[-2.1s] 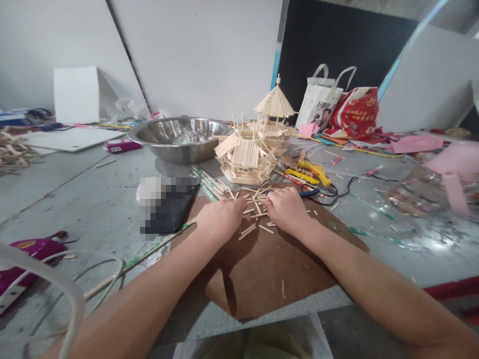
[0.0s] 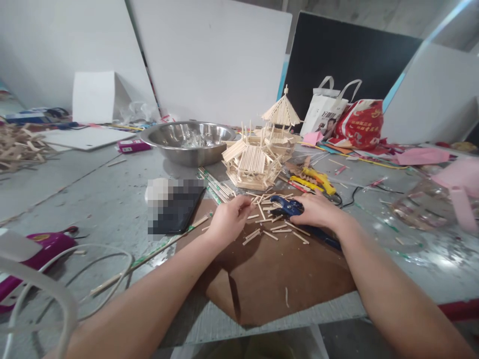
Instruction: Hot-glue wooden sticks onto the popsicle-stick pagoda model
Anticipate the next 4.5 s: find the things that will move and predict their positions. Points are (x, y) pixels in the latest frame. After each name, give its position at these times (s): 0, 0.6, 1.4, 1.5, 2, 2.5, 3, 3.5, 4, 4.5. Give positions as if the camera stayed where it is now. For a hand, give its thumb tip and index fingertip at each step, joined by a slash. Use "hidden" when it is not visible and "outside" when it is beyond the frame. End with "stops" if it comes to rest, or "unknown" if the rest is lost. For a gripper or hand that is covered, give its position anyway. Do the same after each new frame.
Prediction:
blue ratchet cutter: (293, 209) (291, 205) (298, 196) (296, 193) (276, 205) stops
short wooden stick: (251, 201) (248, 192) (252, 193) (252, 195) (255, 198) stops
left hand: (252, 208)/(251, 210) (251, 198)/(252, 202) (253, 201)/(253, 209) (251, 201)/(251, 208) (253, 209)/(260, 205) (251, 210)/(260, 205) (251, 210)/(260, 203) (252, 211)/(262, 202) (251, 211)/(262, 202) (251, 211)/(261, 206)
right hand: (292, 217)/(293, 208) (285, 200)/(276, 189) (283, 208)/(281, 188) (283, 207)/(284, 185) (279, 219)/(272, 195) (278, 219)/(271, 199) stops

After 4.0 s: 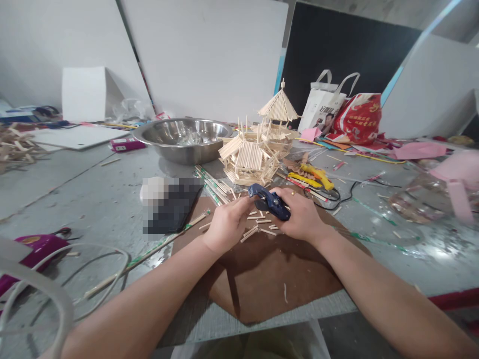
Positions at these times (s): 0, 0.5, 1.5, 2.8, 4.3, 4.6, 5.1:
blue ratchet cutter: (273, 203) (273, 204) (287, 183) (281, 208) stops
yellow hot glue gun: (320, 176) (320, 176) (320, 176) (310, 169) (272, 117) (266, 112) (258, 124)
short wooden stick: (252, 197) (251, 197) (253, 194) (232, 157) (234, 158) stops
left hand: (248, 209)/(259, 200) (248, 208)/(258, 203) (250, 200)/(251, 205) (229, 163)/(231, 174) (231, 162)/(233, 175) (232, 163)/(232, 176) (231, 167)/(231, 178)
right hand: (276, 216)/(269, 197) (275, 216)/(269, 197) (288, 198)/(290, 179) (316, 173)/(316, 182) (276, 153)/(274, 153) (269, 151)/(266, 145) (262, 150)/(264, 154)

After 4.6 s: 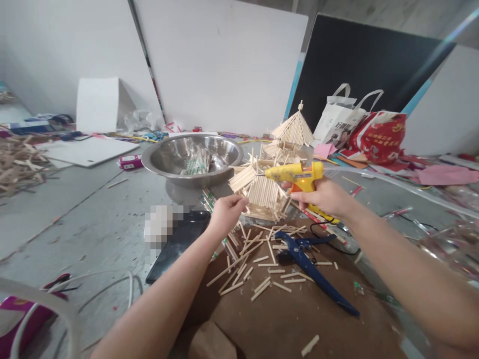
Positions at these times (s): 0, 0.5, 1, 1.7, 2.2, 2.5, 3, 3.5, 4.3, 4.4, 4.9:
yellow hot glue gun: (301, 175) (287, 180) (282, 182) (283, 181) (281, 188) (282, 190) (281, 192) (289, 184) (285, 181) stops
right hand: (292, 195)/(287, 184) (282, 190)/(282, 191) (276, 192)/(275, 185) (278, 192)/(279, 189) (276, 200)/(274, 195) (275, 202)/(274, 197) (275, 205)/(272, 199) (285, 198)/(281, 195) (279, 193)/(277, 188) stops

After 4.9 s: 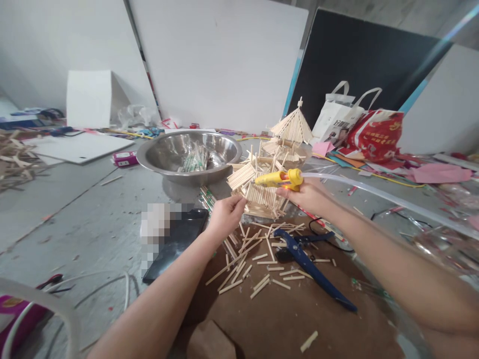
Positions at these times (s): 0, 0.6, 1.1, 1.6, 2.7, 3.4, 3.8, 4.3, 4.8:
yellow hot glue gun: (284, 179) (284, 180) (282, 187) (279, 188) (282, 177) (329, 189) (350, 194) (339, 207) (333, 209)
left hand: (245, 200)/(246, 210) (245, 199)/(243, 211) (244, 199)/(243, 210) (245, 199)/(244, 208) (244, 199)/(244, 210) (241, 200)/(237, 216) (276, 241)/(266, 247) (277, 253)/(269, 256) (271, 251)/(267, 253)
right hand: (278, 191)/(278, 187) (276, 190)/(274, 184) (277, 199)/(272, 192) (273, 202)/(269, 194) (275, 189)/(277, 184) unknown

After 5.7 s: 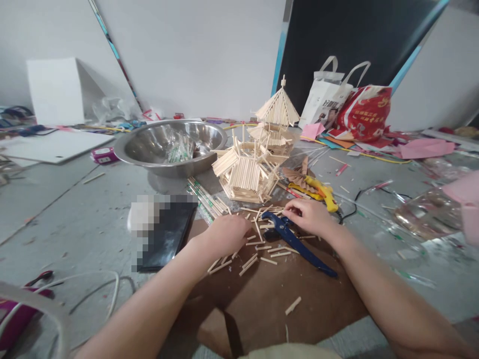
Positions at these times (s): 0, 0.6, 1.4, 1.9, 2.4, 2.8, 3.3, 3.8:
short wooden stick: hidden hidden (263, 223) (256, 195) (244, 186) (227, 178) (229, 179) hidden
left hand: (242, 237)/(244, 238) (242, 236)/(244, 238) (259, 230)/(262, 232) (252, 205)/(253, 213) (239, 193)/(236, 199) (226, 185)/(222, 192) (228, 184)/(226, 191) unknown
right hand: (286, 213)/(286, 213) (284, 213)/(284, 215) (273, 226)/(271, 223) (258, 194)/(260, 196) (250, 184)/(250, 183) (267, 192)/(265, 194) (271, 193)/(270, 198) (272, 193)/(271, 199)

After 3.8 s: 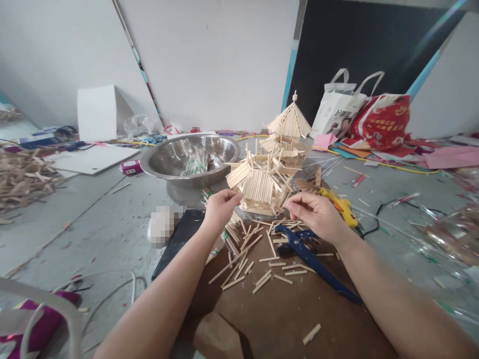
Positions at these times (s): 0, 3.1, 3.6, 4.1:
yellow hot glue gun: (340, 205) (354, 156) (284, 180) (274, 183)
right hand: (288, 206)/(286, 211) (337, 173)/(332, 166) (277, 195)/(276, 192) (266, 195)/(266, 184)

